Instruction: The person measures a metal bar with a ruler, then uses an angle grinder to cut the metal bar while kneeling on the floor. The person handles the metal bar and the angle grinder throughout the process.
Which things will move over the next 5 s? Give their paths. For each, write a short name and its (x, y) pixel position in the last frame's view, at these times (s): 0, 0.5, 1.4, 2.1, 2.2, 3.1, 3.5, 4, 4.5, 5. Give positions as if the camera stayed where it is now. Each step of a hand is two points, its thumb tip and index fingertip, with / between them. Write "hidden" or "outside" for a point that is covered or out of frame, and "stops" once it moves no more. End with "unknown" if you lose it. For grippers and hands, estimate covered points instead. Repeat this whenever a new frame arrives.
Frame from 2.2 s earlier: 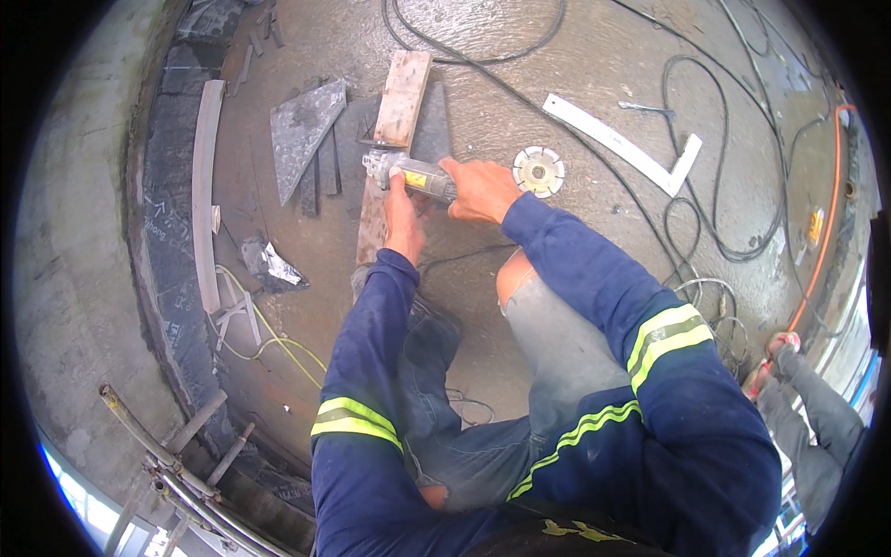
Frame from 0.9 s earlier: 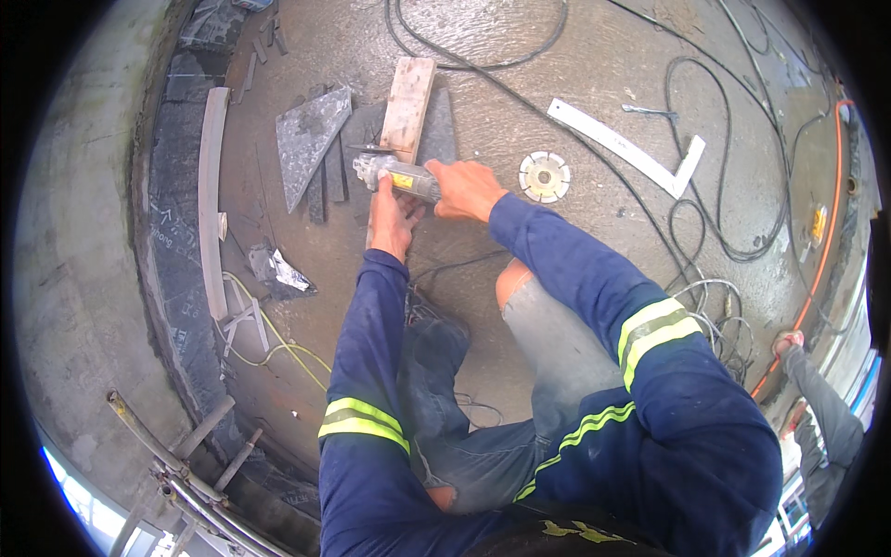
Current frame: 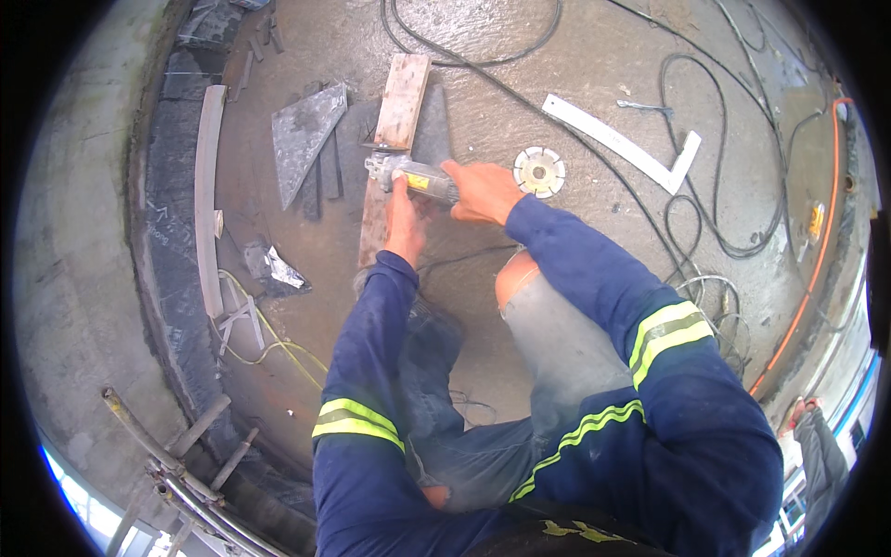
grey angle grinder: (412, 177) (411, 176) (417, 177) (393, 171) (400, 174) (390, 173) (407, 177) (413, 178) (390, 171) (417, 177)
left hand: (397, 175)/(415, 177) (396, 175)/(416, 177) (401, 174)/(423, 178) (378, 169)/(400, 171) (384, 170)/(406, 173) (377, 170)/(395, 172) (392, 173)/(412, 177) (398, 175)/(416, 177) (376, 169)/(397, 172) (400, 175)/(420, 177)
right hand: (461, 204)/(450, 171) (462, 204)/(451, 170) (467, 208)/(454, 169) (441, 198)/(431, 167) (448, 200)/(438, 169) (440, 199)/(430, 170) (458, 203)/(445, 172) (464, 205)/(451, 173) (439, 197)/(429, 168) (466, 209)/(453, 169)

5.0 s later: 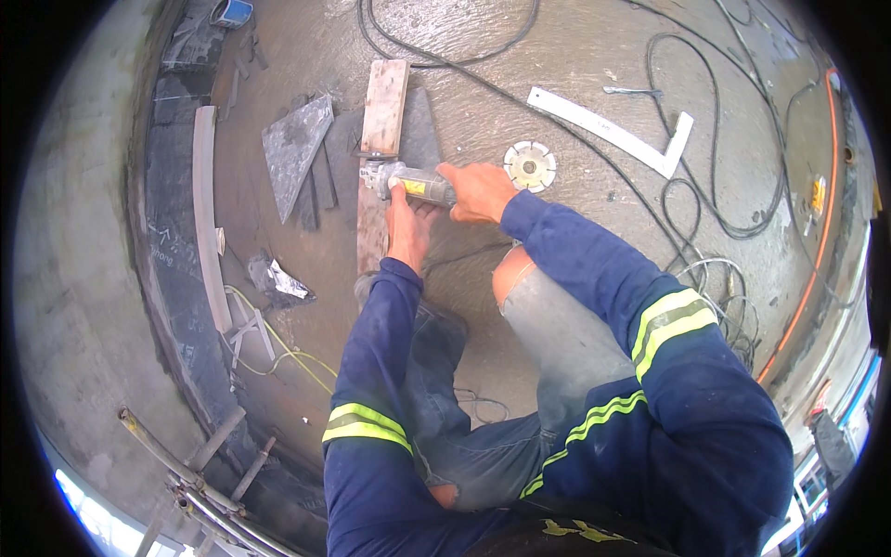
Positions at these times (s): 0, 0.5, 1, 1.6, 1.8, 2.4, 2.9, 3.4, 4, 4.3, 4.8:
grey angle grinder: (409, 181) (410, 181) (390, 178) (405, 177) (414, 179) (416, 178) (410, 176) (389, 172) (415, 177) stops
left hand: (392, 180)/(413, 180) (393, 180)/(415, 180) (374, 176)/(395, 176) (391, 175)/(416, 176) (400, 175)/(427, 176) (400, 174)/(428, 175) (394, 173)/(419, 173) (376, 169)/(401, 169) (400, 175)/(429, 174) stops
right hand: (460, 209)/(444, 170) (460, 209)/(445, 170) (439, 200)/(427, 172) (455, 207)/(441, 169) (464, 210)/(450, 166) (462, 209)/(448, 166) (455, 207)/(442, 163) (436, 200)/(424, 160) (465, 209)/(451, 163) stops

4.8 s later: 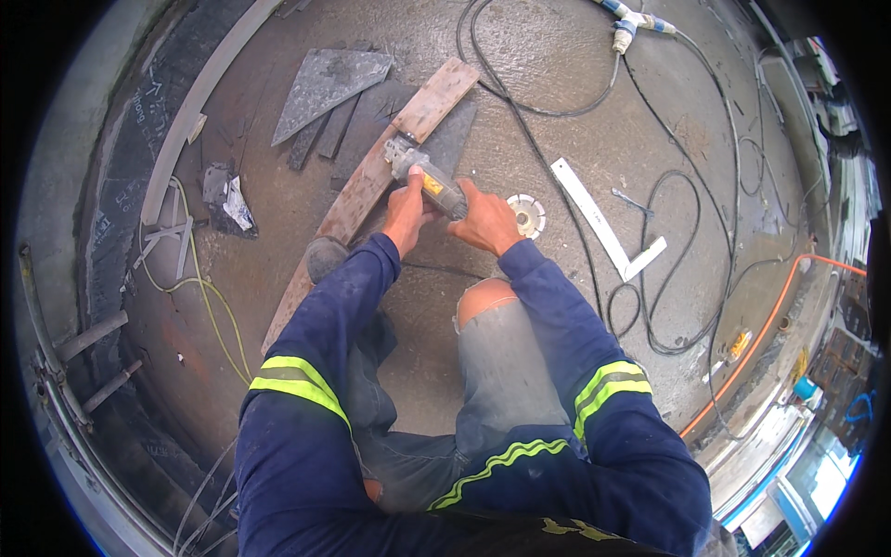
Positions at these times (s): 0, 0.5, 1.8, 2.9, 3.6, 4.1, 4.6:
grey angle grinder: (426, 177) (426, 177) (406, 163) (401, 159) (425, 177) (403, 161) (426, 177)
left hand: (416, 167)/(434, 181) (414, 166)/(429, 180) (397, 152)/(413, 166) (392, 150)/(408, 165) (414, 167)/(430, 182) (393, 151)/(407, 165) (414, 167)/(430, 182)
right hand: (457, 227)/(463, 183) (453, 225)/(458, 183) (438, 210)/(445, 174) (433, 207)/(439, 169) (456, 228)/(462, 185) (436, 208)/(441, 170) (457, 227)/(462, 187)

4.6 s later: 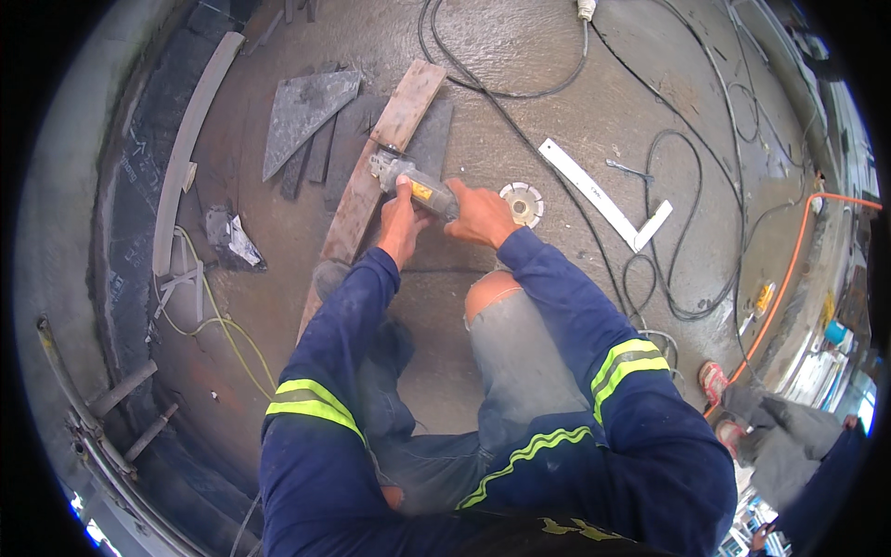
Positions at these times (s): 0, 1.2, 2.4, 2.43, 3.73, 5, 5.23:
grey angle grinder: (415, 184) (399, 177) (411, 188) (410, 188) (405, 179) (400, 176) (386, 167)
left hand: (401, 176)/(421, 187) (387, 169)/(406, 180) (396, 180)/(417, 190) (396, 180)/(416, 190) (390, 171)/(410, 181) (386, 170)/(405, 180) (373, 161)/(393, 170)
right hand: (454, 227)/(452, 186) (441, 218)/(438, 179) (450, 227)/(449, 190) (450, 227)/(448, 190) (443, 219)/(441, 183) (440, 218)/(441, 185) (428, 208)/(426, 175)

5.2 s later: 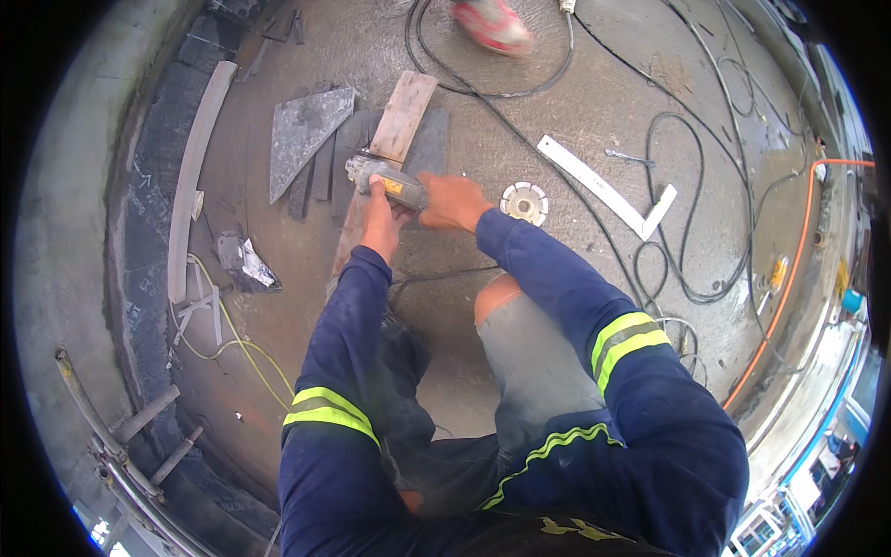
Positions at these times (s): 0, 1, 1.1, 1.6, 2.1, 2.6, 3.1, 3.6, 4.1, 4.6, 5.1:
grey angle grinder: (387, 180) (388, 182) (393, 186) (400, 187) (409, 190) (406, 189) (411, 191) (414, 192) (408, 189) (409, 188) (387, 177)
left hand: (374, 176)/(395, 183) (374, 176)/(392, 184) (377, 177)/(395, 186) (387, 181)/(406, 189) (392, 184)/(412, 192) (391, 184)/(413, 193) (395, 185)/(417, 193) (398, 185)/(419, 195) (392, 182)/(412, 192) (394, 181)/(414, 191) (373, 173)/(393, 180)
right hand: (432, 216)/(427, 184) (428, 217)/(426, 183) (431, 218)/(429, 186) (441, 224)/(438, 187) (448, 225)/(444, 193) (451, 226)/(448, 195) (451, 226)/(448, 192) (457, 228)/(453, 196) (449, 226)/(446, 191) (449, 227)/(446, 187) (428, 213)/(429, 186)

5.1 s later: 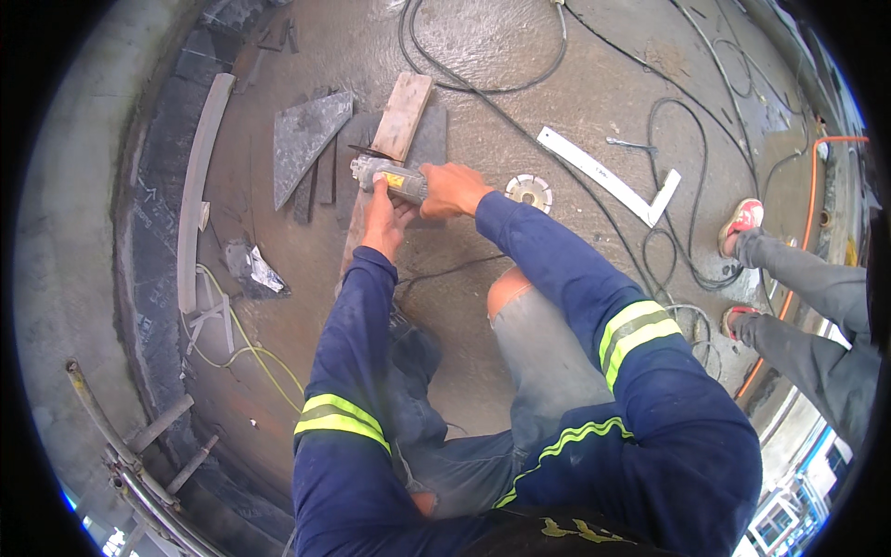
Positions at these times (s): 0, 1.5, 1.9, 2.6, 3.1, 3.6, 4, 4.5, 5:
grey angle grinder: (391, 175) (464, 162) (508, 160) (528, 164) (517, 162) stops
long wooden plank: (354, 231) (375, 203) (365, 221) (327, 245) (281, 243) (335, 252) (319, 279) stops
short wooden block: hidden hidden hidden (384, 129) (376, 149) (484, 74) hidden hidden hidden
left hand: (378, 173)/(398, 179) (406, 229)/(374, 197) (372, 257)/(340, 221) (348, 264)/(315, 232) (315, 256)/(275, 237) (347, 276)/(315, 260) (345, 183)/(324, 173) (405, 180)/(398, 166) (406, 222)/(403, 205)
right hand: (435, 209)/(434, 183) (490, 220)/(495, 181) (528, 215)/(542, 181) (545, 214)/(562, 179) (382, 162)/(350, 151) (531, 121)/(520, 45) unknown

